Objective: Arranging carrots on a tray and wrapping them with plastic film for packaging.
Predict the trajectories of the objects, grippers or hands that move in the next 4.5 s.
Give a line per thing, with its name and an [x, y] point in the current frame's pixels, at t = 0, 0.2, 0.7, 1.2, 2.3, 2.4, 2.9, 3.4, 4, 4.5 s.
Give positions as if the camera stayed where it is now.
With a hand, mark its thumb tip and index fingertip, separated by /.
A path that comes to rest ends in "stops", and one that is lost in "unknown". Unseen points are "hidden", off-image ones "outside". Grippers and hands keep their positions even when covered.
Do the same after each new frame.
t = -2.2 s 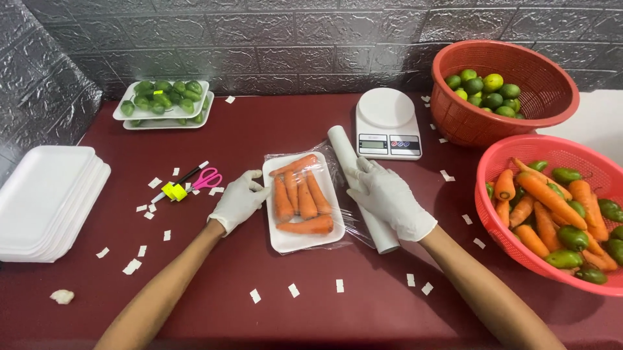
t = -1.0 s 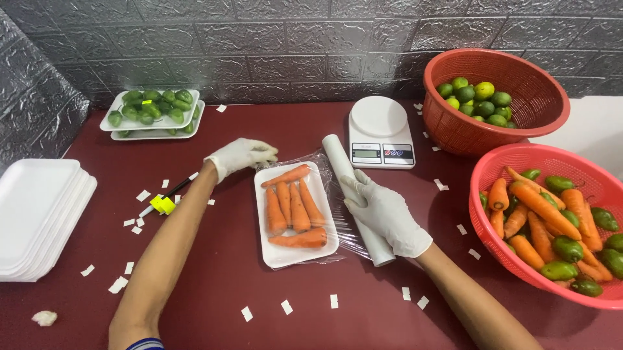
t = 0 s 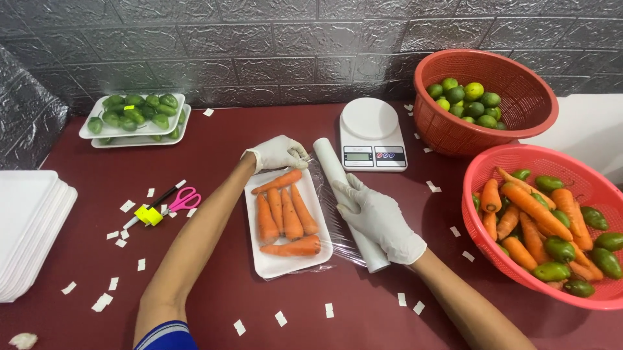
white foam tray of carrots: [287, 222] [288, 222] [288, 221] [288, 221] [283, 242] stops
roll of plastic cling film: [350, 205] [351, 206] [351, 206] [351, 206] [300, 187] [304, 188] [310, 181] [311, 176] [310, 173] [308, 171]
left hand: [309, 168]/[306, 160] [312, 167]/[310, 160] [324, 170]/[318, 157] [313, 158]/[301, 149] [242, 195]/[239, 171] [259, 190]/[263, 170] [302, 183]/[306, 172] [300, 178]/[306, 164] [298, 177]/[305, 160] [298, 175]/[303, 158]
right hand: [343, 213]/[339, 185] [343, 213]/[340, 185] [342, 212]/[340, 185] [341, 212]/[340, 184] [331, 199]/[329, 181] [349, 201]/[350, 186] [372, 233]/[368, 225] [343, 222]/[336, 217] [313, 200]/[303, 196] [289, 197]/[290, 194]

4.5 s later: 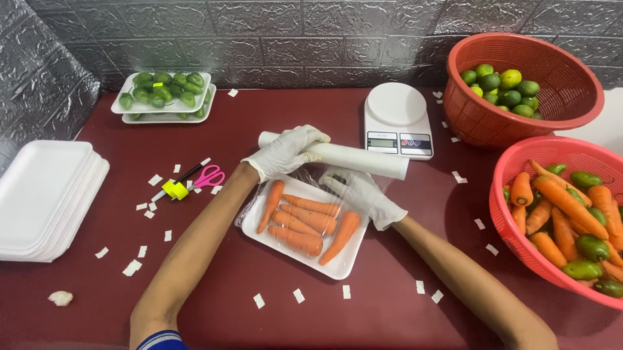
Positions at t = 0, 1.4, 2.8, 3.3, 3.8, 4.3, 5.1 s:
roll of plastic cling film: [333, 155] [335, 147] [338, 155] [335, 154] [337, 171] stops
left hand: [322, 159]/[328, 142] [320, 157]/[323, 136] [323, 163]/[326, 140] [323, 161]/[324, 141] [310, 151]/[315, 127] [260, 203]/[252, 194] [332, 274]/[325, 279]
right hand: [312, 180]/[313, 177] [322, 179]/[321, 166] [321, 172]/[310, 173] [366, 198]/[365, 197] [392, 230]/[385, 225] [381, 244]/[375, 231] [369, 218]/[374, 225]

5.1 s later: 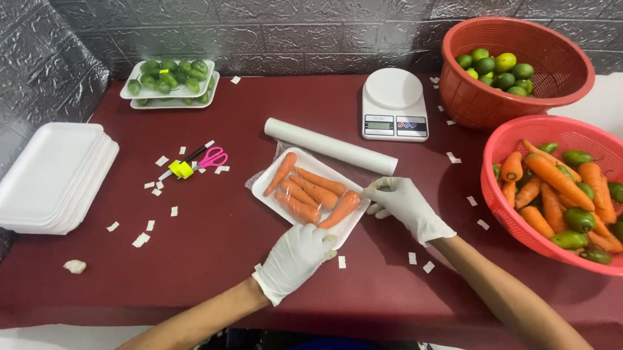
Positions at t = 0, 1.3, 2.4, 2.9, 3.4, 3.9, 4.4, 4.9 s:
white foam tray of carrots: [311, 197] [310, 197] [308, 190] [305, 189] [293, 181] stops
left hand: [328, 246]/[320, 250] [325, 244]/[316, 244] [322, 223]/[319, 224] [323, 241]/[301, 236] [300, 247]/[293, 253] [297, 242]/[292, 258] [296, 240]/[293, 262] [292, 239]/[289, 236]
right hand: [363, 192]/[367, 198] [368, 207]/[379, 197] [356, 224]/[348, 218] [346, 226]/[337, 220] [314, 221]/[308, 217] [314, 231]/[310, 228] [312, 232]/[307, 228] [315, 237]/[308, 228]

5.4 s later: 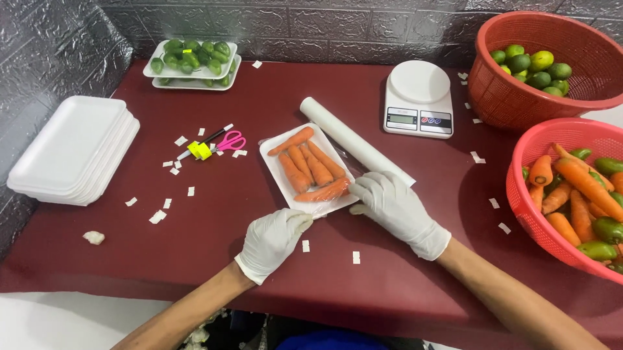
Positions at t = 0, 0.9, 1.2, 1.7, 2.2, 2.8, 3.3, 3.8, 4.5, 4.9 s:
white foam tray of carrots: [310, 171] [302, 165] [302, 163] [301, 160] [296, 166] stops
left hand: [307, 222]/[305, 219] [281, 202]/[280, 203] [282, 204]/[280, 206] [282, 200]/[281, 200] [275, 214]/[275, 213] [278, 220]/[274, 218] [297, 219]/[293, 208] [303, 213]/[296, 208] [296, 223]/[287, 223] [294, 230]/[284, 216]
right hand: [348, 214]/[356, 189] [338, 210]/[338, 201] [341, 203]/[338, 194] [344, 196]/[343, 188] [339, 202]/[337, 190] [342, 212]/[339, 210] [343, 204]/[342, 192] [353, 199]/[343, 194] [351, 203]/[337, 201] [333, 227]/[338, 212]

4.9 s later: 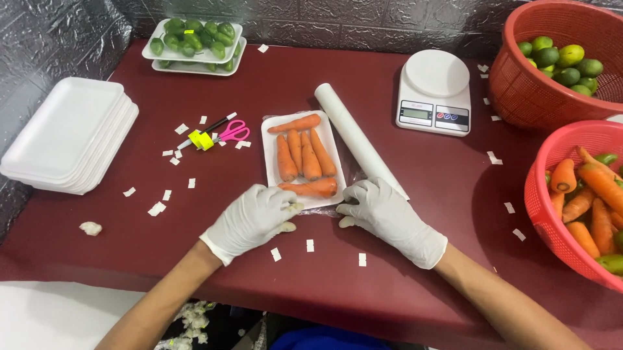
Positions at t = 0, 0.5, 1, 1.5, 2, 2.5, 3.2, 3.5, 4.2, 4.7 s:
left hand: [298, 228]/[288, 213] [287, 215]/[278, 216] [296, 219]/[288, 213] [309, 209]/[299, 209] [311, 211]/[305, 208] [324, 211]/[316, 200] [335, 204]/[328, 195] [334, 196]/[323, 192] [296, 157]/[296, 145] [262, 137]/[263, 142]
right hand: [339, 225]/[344, 210] [335, 225]/[338, 207] [343, 215]/[339, 206] [342, 206]/[348, 196] [351, 204]/[346, 198] [343, 206]/[345, 192] [347, 203]/[343, 194] [347, 197]/[347, 183] [368, 177]/[386, 157] [375, 165]/[388, 149]

